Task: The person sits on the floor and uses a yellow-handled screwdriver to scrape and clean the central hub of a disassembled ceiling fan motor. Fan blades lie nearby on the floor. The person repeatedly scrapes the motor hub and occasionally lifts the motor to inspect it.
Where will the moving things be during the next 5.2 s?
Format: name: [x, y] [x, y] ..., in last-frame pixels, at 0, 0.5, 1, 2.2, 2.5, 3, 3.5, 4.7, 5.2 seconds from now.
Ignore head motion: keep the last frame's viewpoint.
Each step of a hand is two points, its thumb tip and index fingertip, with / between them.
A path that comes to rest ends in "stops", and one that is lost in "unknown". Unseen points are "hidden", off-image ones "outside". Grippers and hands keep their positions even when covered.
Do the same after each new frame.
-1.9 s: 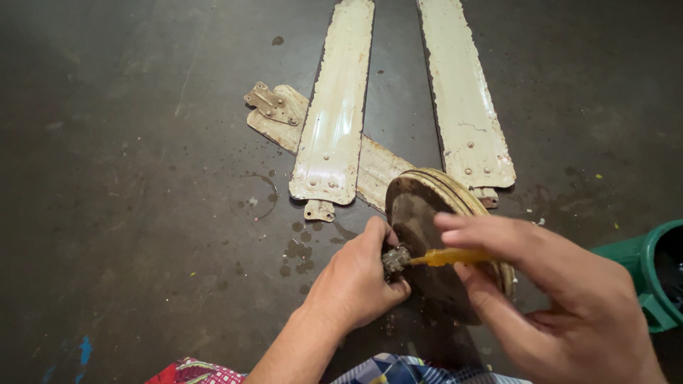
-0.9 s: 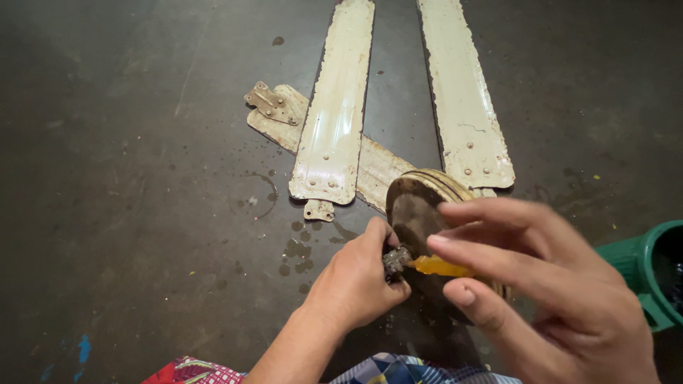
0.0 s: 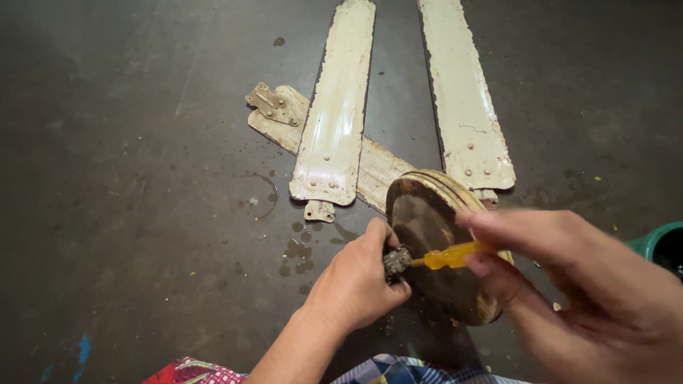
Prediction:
yellow-handled screwdriver: [455, 256] [453, 246] [453, 249] [438, 266] [443, 260] [456, 247] [453, 248] [440, 246] [440, 242]
right hand: [479, 263]/[477, 218] [484, 253]/[478, 214] [492, 264]/[477, 230] [478, 288]/[449, 242] [451, 280]/[447, 236] [466, 246]/[481, 208] [462, 246]/[475, 209] [450, 252]/[458, 208] [467, 250]/[464, 215]

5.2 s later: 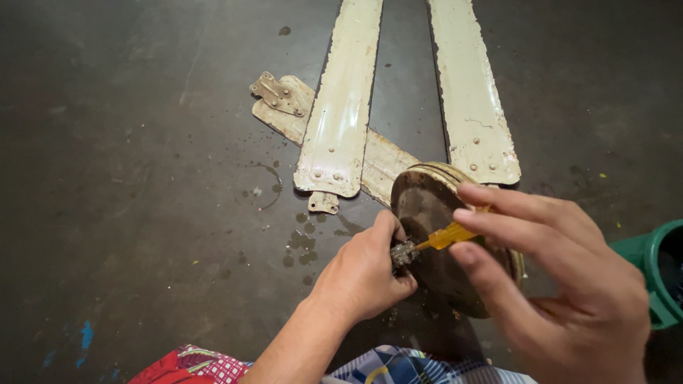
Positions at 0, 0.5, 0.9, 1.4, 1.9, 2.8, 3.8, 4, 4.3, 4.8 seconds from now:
yellow-handled screwdriver: [451, 234] [479, 230] [476, 230] [602, 254] hidden hidden [515, 236] [522, 219] [503, 213] [501, 223]
round ceiling fan motor: [451, 239] [450, 239] [450, 239] [450, 238] [461, 228] [389, 244] [390, 248] [390, 248] [388, 246] [394, 247]
left hand: [410, 278]/[393, 236] [410, 276]/[394, 235] [410, 276]/[393, 234] [409, 273]/[395, 230] [416, 278]/[403, 191] [335, 202]/[327, 190] [342, 200]/[328, 191] [347, 197]/[331, 187] [369, 206]/[332, 193] [386, 215]/[339, 185]
right hand: [479, 242]/[477, 207] [521, 215]/[532, 184] [502, 217]/[514, 192] [626, 180]/[609, 175] [500, 204]/[500, 200] [444, 236]/[452, 266] [523, 208]/[516, 192] [538, 198]/[545, 186] [497, 208]/[511, 194] [507, 206]/[521, 198]

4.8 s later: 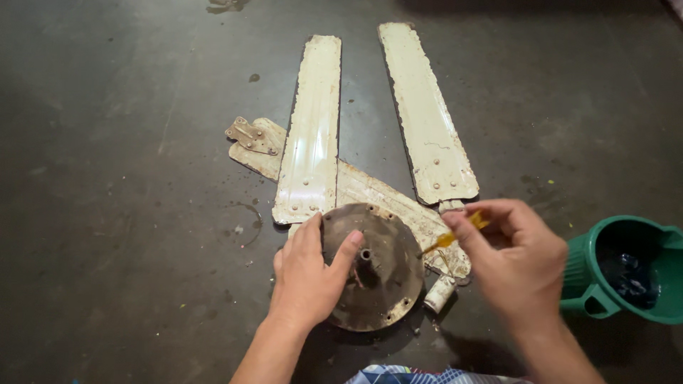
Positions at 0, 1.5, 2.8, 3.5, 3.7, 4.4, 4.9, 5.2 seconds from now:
yellow-handled screwdriver: [454, 235] outside [475, 267] [472, 273] [473, 274] [469, 273] [478, 275] hidden
round ceiling fan motor: [365, 267] [487, 370] [380, 289] stops
left hand: [355, 238]/[313, 214] [575, 290]/[574, 228] [430, 218]/[403, 200] [422, 225]/[381, 208] [424, 238]/[385, 210] [424, 235]/[393, 216] stops
right hand: [455, 219]/[468, 211] outside [478, 276]/[487, 275] [475, 280]/[492, 282] [476, 280]/[492, 284] [472, 274]/[490, 279] [477, 276]/[492, 292] [476, 274]/[493, 301]

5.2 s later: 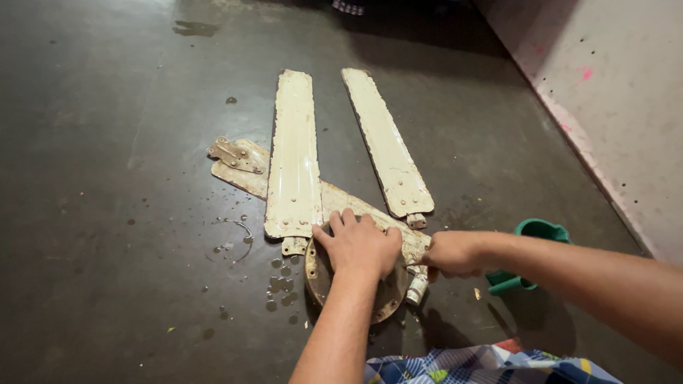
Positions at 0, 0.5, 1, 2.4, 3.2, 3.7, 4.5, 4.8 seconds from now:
yellow-handled screwdriver: hidden hidden hidden hidden [448, 261] [426, 274] [418, 258] [436, 241]
left hand: [390, 230]/[361, 220] [395, 230]/[361, 213] [397, 227]/[363, 217] [391, 228]/[362, 220] [392, 214]/[391, 209] [415, 263]/[421, 249] [402, 232]/[409, 235] [366, 210]/[368, 203]
right hand: [422, 263]/[435, 282] [415, 267]/[426, 265] [417, 258]/[434, 259] [429, 249]/[438, 244] [453, 273]/[435, 277] [435, 286]/[423, 279] [421, 272]/[412, 260] [433, 253]/[427, 242]

